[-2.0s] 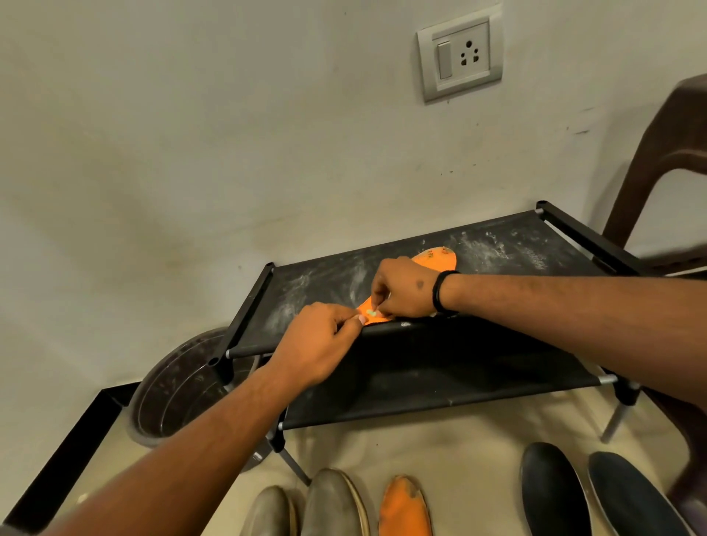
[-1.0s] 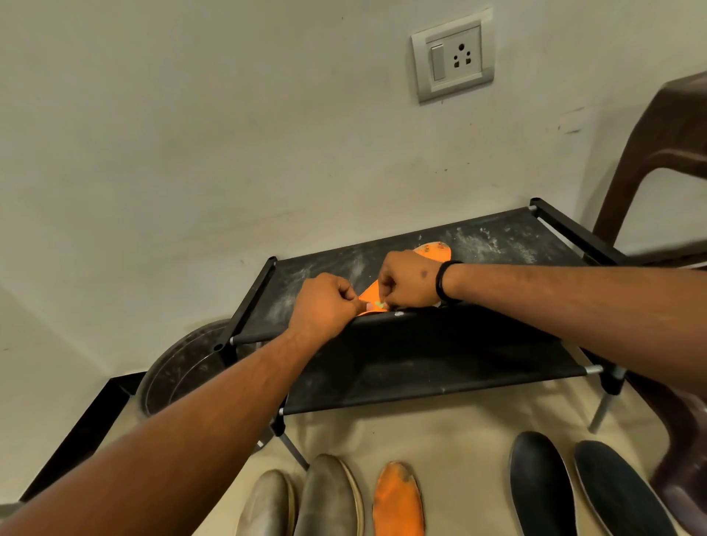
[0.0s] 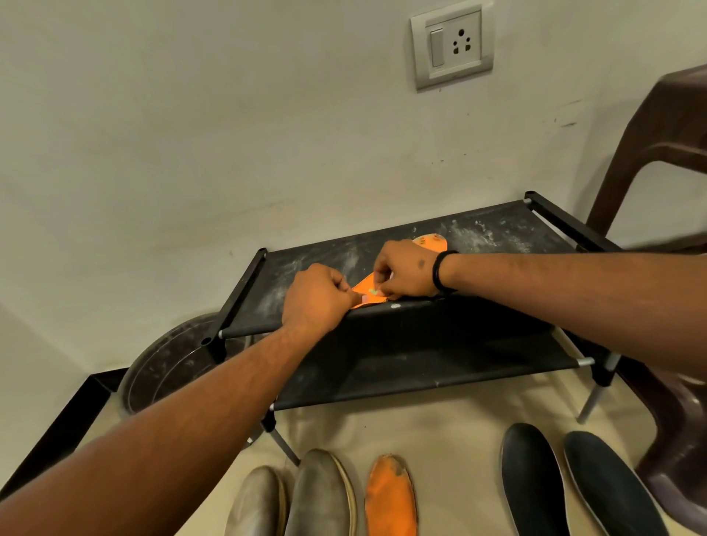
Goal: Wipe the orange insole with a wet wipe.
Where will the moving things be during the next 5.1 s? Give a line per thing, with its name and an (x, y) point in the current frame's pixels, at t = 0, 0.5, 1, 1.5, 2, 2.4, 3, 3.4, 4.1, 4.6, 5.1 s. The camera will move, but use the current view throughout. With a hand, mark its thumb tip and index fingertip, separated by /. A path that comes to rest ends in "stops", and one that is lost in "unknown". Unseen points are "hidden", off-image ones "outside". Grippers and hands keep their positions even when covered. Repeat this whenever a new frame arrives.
white wet wipe: (377, 293) (388, 273) (388, 262) (389, 282) (447, 270) (385, 274) (385, 271) (443, 287) (440, 292) (438, 286) (375, 280)
left hand: (360, 295)/(349, 303) (362, 295)/(351, 302) (364, 293)/(351, 303) (365, 292)/(345, 289) (347, 269)/(337, 283) (363, 288)/(365, 289) (363, 286)/(365, 287) (362, 285)/(366, 288) (363, 288)/(365, 291) stops
right hand: (390, 283)/(388, 288) (389, 271)/(386, 273) (391, 260)/(389, 260) (400, 276)/(404, 281) (408, 254)/(408, 252) (395, 273)/(391, 281) (392, 268)/(375, 260) (387, 291)/(403, 296) (390, 284)/(387, 289) (396, 267)/(396, 276) (385, 276)/(380, 281)

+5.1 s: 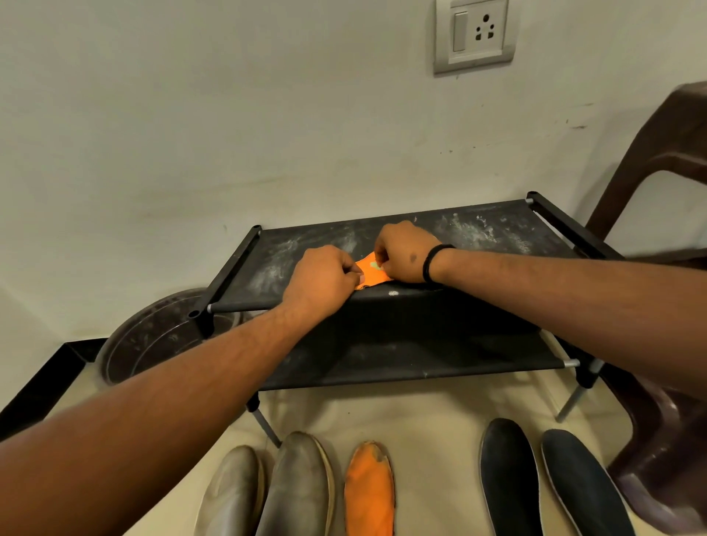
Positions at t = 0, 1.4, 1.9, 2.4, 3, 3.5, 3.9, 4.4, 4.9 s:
orange insole: (370, 272) (372, 271) (379, 266) (370, 271) (374, 269) (372, 270) (377, 267) (372, 272) (383, 263)
white wet wipe: (376, 265) (379, 269) (395, 267) (378, 268) (378, 254) (380, 267) (443, 271) (380, 268) (408, 262)
right hand: (386, 262)/(380, 267) (389, 268)/(384, 273) (402, 262)/(400, 267) (388, 265)/(384, 270) (390, 250)/(380, 250) (388, 262)/(383, 267) (393, 256)/(390, 260) (389, 262)/(383, 267) (418, 256)/(417, 261)

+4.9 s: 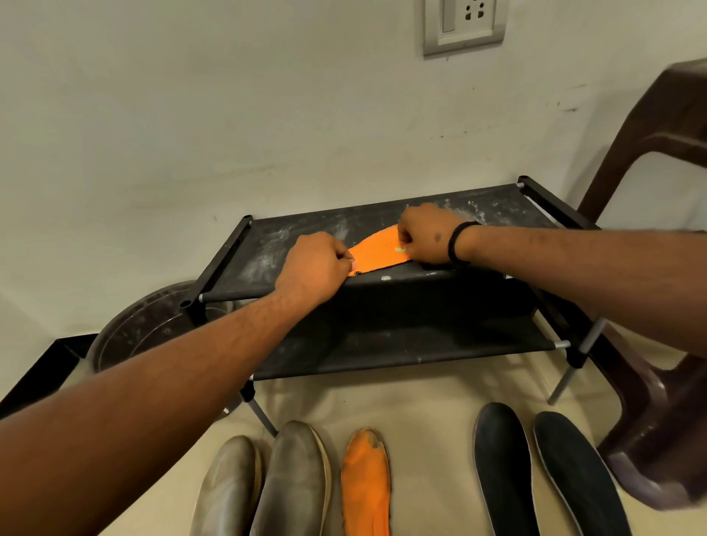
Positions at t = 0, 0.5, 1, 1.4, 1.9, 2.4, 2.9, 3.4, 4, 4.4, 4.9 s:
white wet wipe: (400, 250) (374, 257) (372, 249) (365, 243) (434, 253) (372, 263) (406, 246) (389, 262) (424, 233) (394, 254) (387, 247)
left hand: (350, 259)/(351, 262) (349, 259)/(351, 263) (348, 260)/(354, 264) (348, 261)/(354, 268) (348, 260)/(354, 266) (345, 261)/(352, 270) (370, 263)/(358, 269) stops
right hand: (410, 243)/(408, 248) (385, 249)/(387, 257) (382, 242)/(378, 243) (375, 233)/(372, 237) (388, 239)/(384, 242) (382, 258)/(381, 262) (403, 244)/(404, 247) (398, 256)/(396, 258) (431, 230)/(432, 237) (404, 246)/(405, 252) (401, 237)/(402, 242)

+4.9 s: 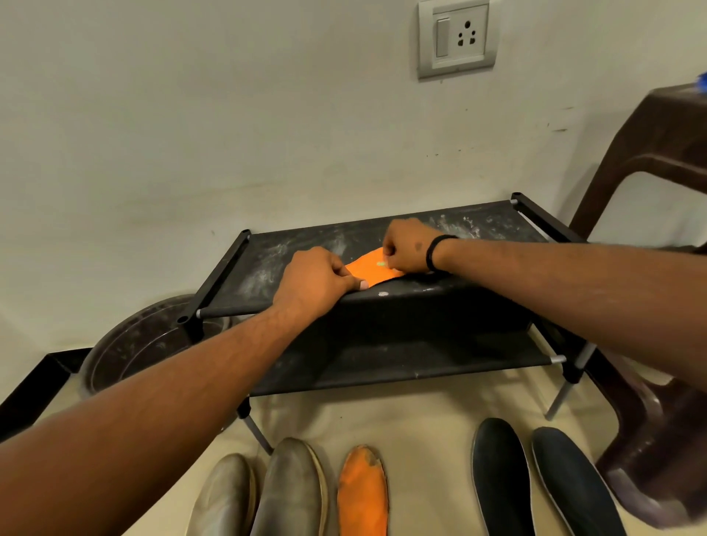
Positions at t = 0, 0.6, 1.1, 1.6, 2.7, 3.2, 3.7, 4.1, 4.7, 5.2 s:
orange insole: (370, 267) (367, 270) (372, 268) (357, 269) (358, 270) (362, 268) (364, 268) (365, 267) (356, 270) (350, 275)
white wet wipe: (383, 263) (438, 242) (461, 267) (445, 272) (372, 268) (387, 255) (447, 273) (401, 251) (367, 278) (352, 273)
left hand: (366, 281)/(355, 284) (365, 281)/(356, 283) (342, 275)/(342, 263) (339, 262)/(346, 253) (356, 281)/(366, 275) (355, 280)/(364, 273) (355, 280)/(364, 274) (354, 279)/(363, 272) (358, 282)/(350, 272) (356, 283)/(342, 270)
right hand: (398, 253)/(398, 258) (378, 250)/(375, 252) (406, 250)/(411, 250) (400, 258)/(404, 262) (379, 265)/(378, 268) (391, 254)/(389, 256) (403, 260)/(403, 265) (411, 246)/(407, 246) (377, 268)/(378, 275) (361, 264)/(361, 271)

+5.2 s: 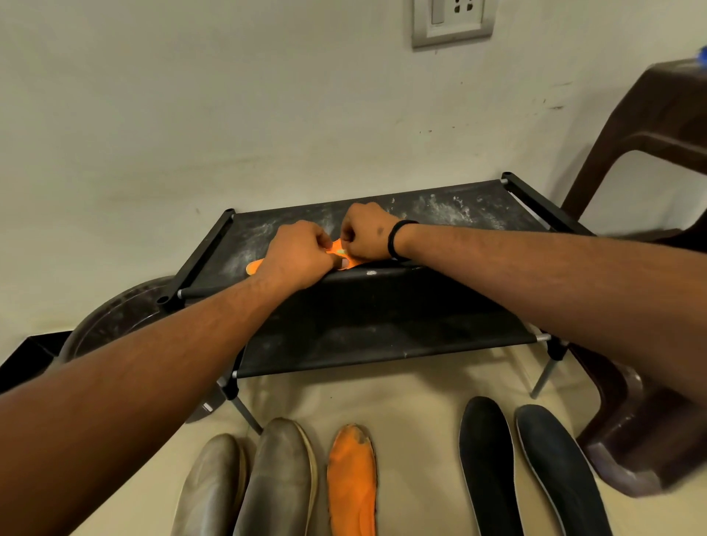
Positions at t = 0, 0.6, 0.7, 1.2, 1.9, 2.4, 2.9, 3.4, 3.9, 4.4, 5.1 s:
white wet wipe: (341, 252) (450, 210) (445, 210) (367, 243) (428, 248) (348, 262) (391, 257) (429, 252) (418, 251) (331, 248) (354, 252)
left hand: (346, 262)/(331, 249) (345, 256)/(332, 254) (344, 257)/(333, 255) (333, 254)/(335, 251) (334, 255)/(335, 253) (333, 256)/(334, 251) (320, 251)/(334, 248) (317, 255)/(337, 251) (321, 254)/(327, 256) stops
right hand: (351, 243)/(351, 250) (396, 224)/(397, 223) (396, 227)/(395, 227) (376, 235)/(375, 239) (386, 223)/(386, 226) (357, 252)/(361, 259) (332, 258)/(342, 262) (381, 231)/(381, 233) (375, 241)/(380, 248) (345, 240)/(345, 248) (362, 242)/(361, 251)

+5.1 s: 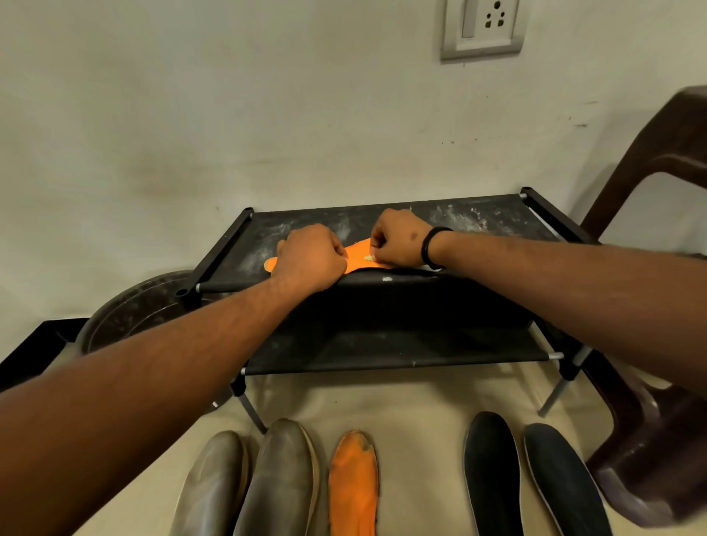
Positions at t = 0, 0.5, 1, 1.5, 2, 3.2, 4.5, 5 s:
orange insole: (355, 255) (355, 256) (356, 255) (357, 250) (372, 233) outside (443, 534) (443, 534)
white wet wipe: (370, 257) (440, 268) (391, 255) (370, 217) (465, 264) outside outside outside
orange insole: (352, 490) (352, 490) (352, 490) (352, 490) (352, 490) (352, 490) (357, 524) outside
left hand: (340, 257)/(347, 262) (336, 259)/(345, 263) (337, 258)/(345, 260) (348, 239)/(340, 238) (365, 204)/(358, 215) (419, 533)/(414, 533) outside outside
right hand: (379, 249)/(377, 257) (392, 253)/(395, 262) (396, 250)/(398, 257) (380, 211)/(378, 215) (412, 185)/(424, 187) outside outside outside

